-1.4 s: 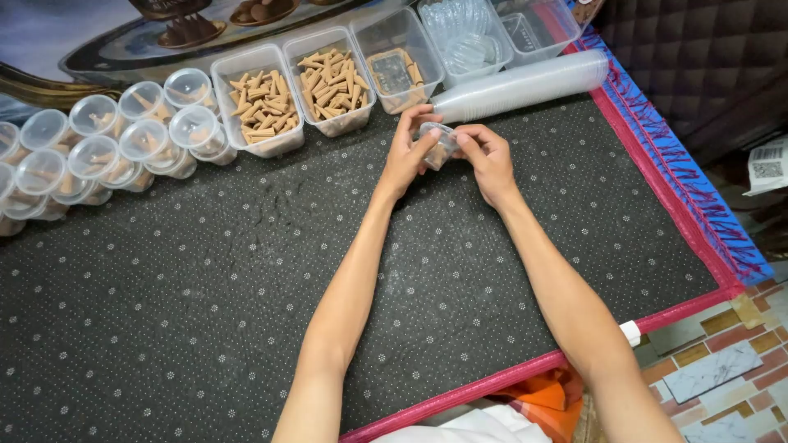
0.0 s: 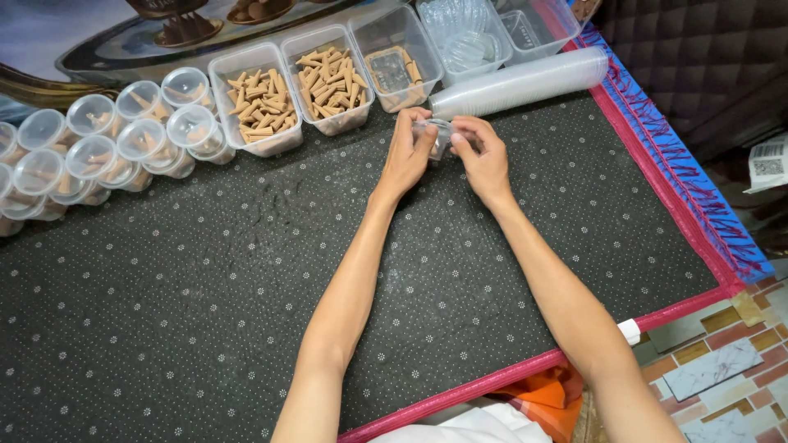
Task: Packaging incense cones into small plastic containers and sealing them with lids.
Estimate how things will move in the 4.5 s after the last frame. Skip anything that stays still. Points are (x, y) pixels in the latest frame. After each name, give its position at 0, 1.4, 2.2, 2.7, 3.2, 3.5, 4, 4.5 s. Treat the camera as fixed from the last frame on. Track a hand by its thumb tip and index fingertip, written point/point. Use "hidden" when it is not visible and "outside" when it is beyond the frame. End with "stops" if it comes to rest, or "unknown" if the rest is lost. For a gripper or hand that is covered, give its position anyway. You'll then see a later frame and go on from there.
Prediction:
left hand: (437, 125)/(427, 124) (451, 131)/(439, 100) (422, 122)/(427, 107) (414, 116)/(425, 106) (404, 111)/(435, 113) (402, 113)/(431, 106) (423, 116)/(430, 108) (432, 124)/(436, 106)
right hand: (454, 135)/(452, 123) (449, 139)/(449, 130) (437, 142)/(445, 116) (432, 148)/(448, 110) (424, 159)/(432, 120) (417, 164)/(430, 124) (427, 155)/(442, 119) (440, 144)/(448, 114)

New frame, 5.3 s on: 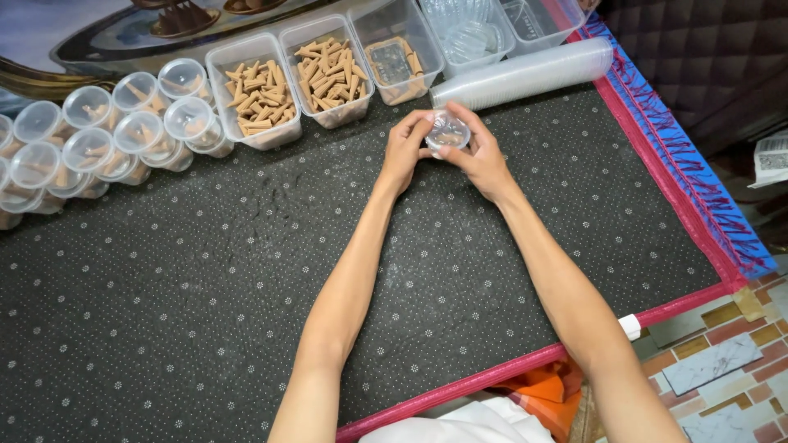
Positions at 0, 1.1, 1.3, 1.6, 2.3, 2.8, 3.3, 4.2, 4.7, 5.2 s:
lidded clear cup of incense cones: (447, 132) (442, 126) (444, 129) (442, 125) (325, 166) (212, 170) stops
left hand: (434, 115)/(443, 112) (431, 112)/(431, 104) (435, 113)/(440, 106) (439, 119)/(425, 101) (318, 182)/(294, 148) (193, 187)/(169, 170) (191, 195)/(171, 175) (414, 128)/(412, 149) (451, 114)/(435, 82) (444, 116)/(433, 86)
right hand: (435, 152)/(448, 104) (446, 137)/(456, 101) (437, 150)/(453, 103) (444, 142)/(458, 102) (316, 199)/(313, 150) (196, 196)/(200, 152) (205, 195)/(208, 158) (425, 99)/(427, 130) (472, 100)/(479, 94) (474, 100)/(478, 93)

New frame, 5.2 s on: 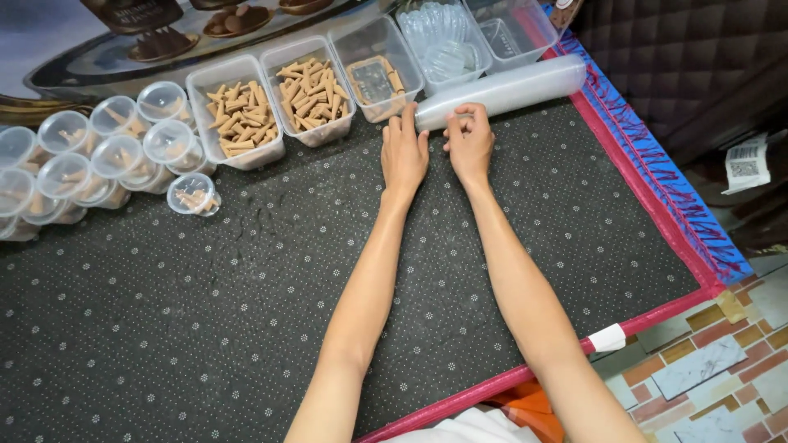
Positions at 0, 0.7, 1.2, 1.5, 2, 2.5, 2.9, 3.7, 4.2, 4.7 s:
small clear plastic cup: (425, 117) (382, 138) (369, 139) (370, 136) (371, 135) (369, 137) (366, 139) (363, 140) (369, 138) (367, 134)
left hand: (425, 134)/(414, 105) (382, 160)/(363, 140) (374, 161)/(353, 148) (374, 157)/(354, 143) (372, 155)/(354, 144) (375, 159)/(349, 130) (375, 161)/(350, 122) (370, 156)/(353, 120) stops
right hand: (453, 118)/(457, 112) (454, 118)/(457, 113) (397, 72)/(392, 68) (377, 63)/(375, 60) (375, 67)/(368, 53) (367, 76)/(359, 75) (364, 130)/(359, 124) (362, 139)/(359, 135) (368, 85)/(363, 82) (373, 100)/(365, 102)

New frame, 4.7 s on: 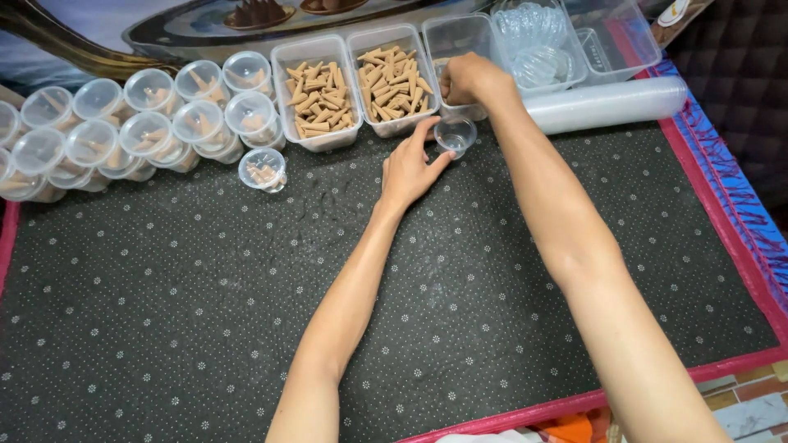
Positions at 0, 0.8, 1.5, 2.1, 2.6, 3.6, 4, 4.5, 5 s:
right hand: (456, 100)/(446, 100) (453, 131)/(449, 127) (452, 134)/(447, 127) (472, 82)/(463, 76) (477, 86)/(469, 68) (455, 143)/(449, 137) (452, 143)/(445, 139) (480, 97)/(468, 97) (474, 94)/(476, 98)

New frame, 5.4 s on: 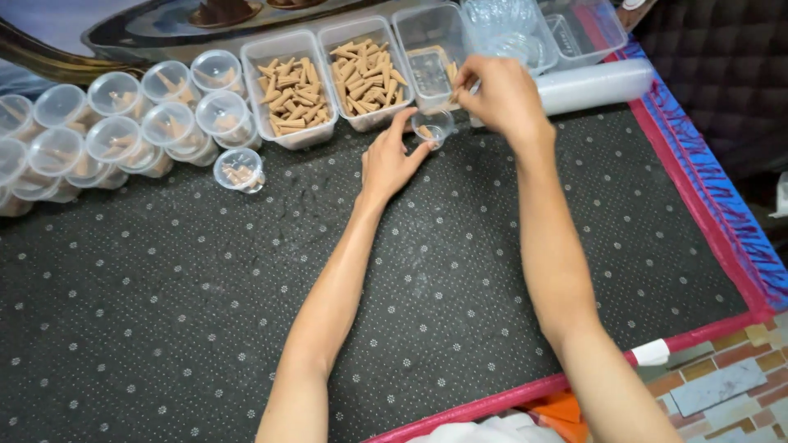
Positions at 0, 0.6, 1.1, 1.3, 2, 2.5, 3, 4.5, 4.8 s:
small clear plastic cup: (432, 127) (468, 140) (524, 133) stops
clear round plastic lid: hidden hidden hidden hidden hidden hidden (525, 31) (545, 29) (535, 40)
tan incense cone: (457, 94) (471, 133) (526, 132) stops
left hand: (430, 144)/(415, 111) (467, 161)/(457, 124) (521, 150)/(508, 118) stops
right hand: (459, 93)/(457, 88) (475, 132)/(472, 131) (551, 69)/(545, 68) (531, 48)/(527, 44) (510, 54)/(507, 41) (519, 43)/(513, 39) (532, 39)/(531, 34) (551, 25)/(553, 24) (531, 52)/(533, 30)

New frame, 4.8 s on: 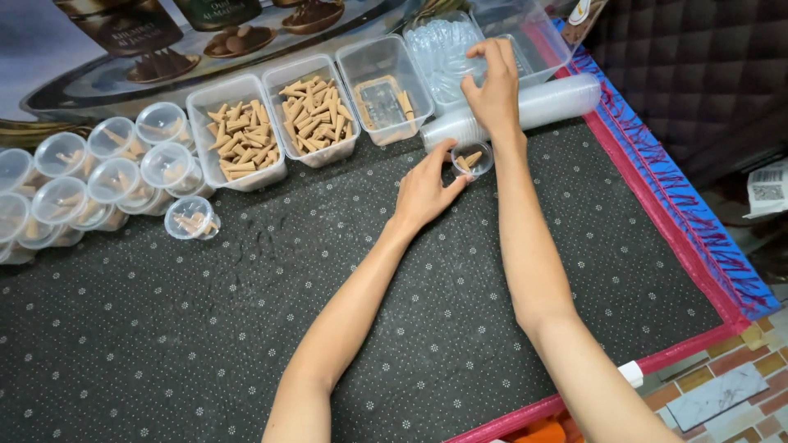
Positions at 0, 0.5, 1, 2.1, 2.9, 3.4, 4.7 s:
clear round plastic lid: (473, 66) (476, 69) (454, 179) (450, 192) (453, 188) (452, 193) (451, 187)
left hand: (469, 177)/(456, 143) (466, 179)/(451, 146) (448, 171)/(440, 153) (442, 176)/(444, 169) (444, 179)/(440, 165) (448, 180)/(448, 171) (444, 176)/(440, 168)
right hand: (472, 78)/(469, 57) (488, 68)/(482, 55) (465, 161)/(456, 150) (459, 173)/(453, 161) (460, 167)/(458, 159) (455, 171)/(451, 160) (460, 166)/(461, 160)

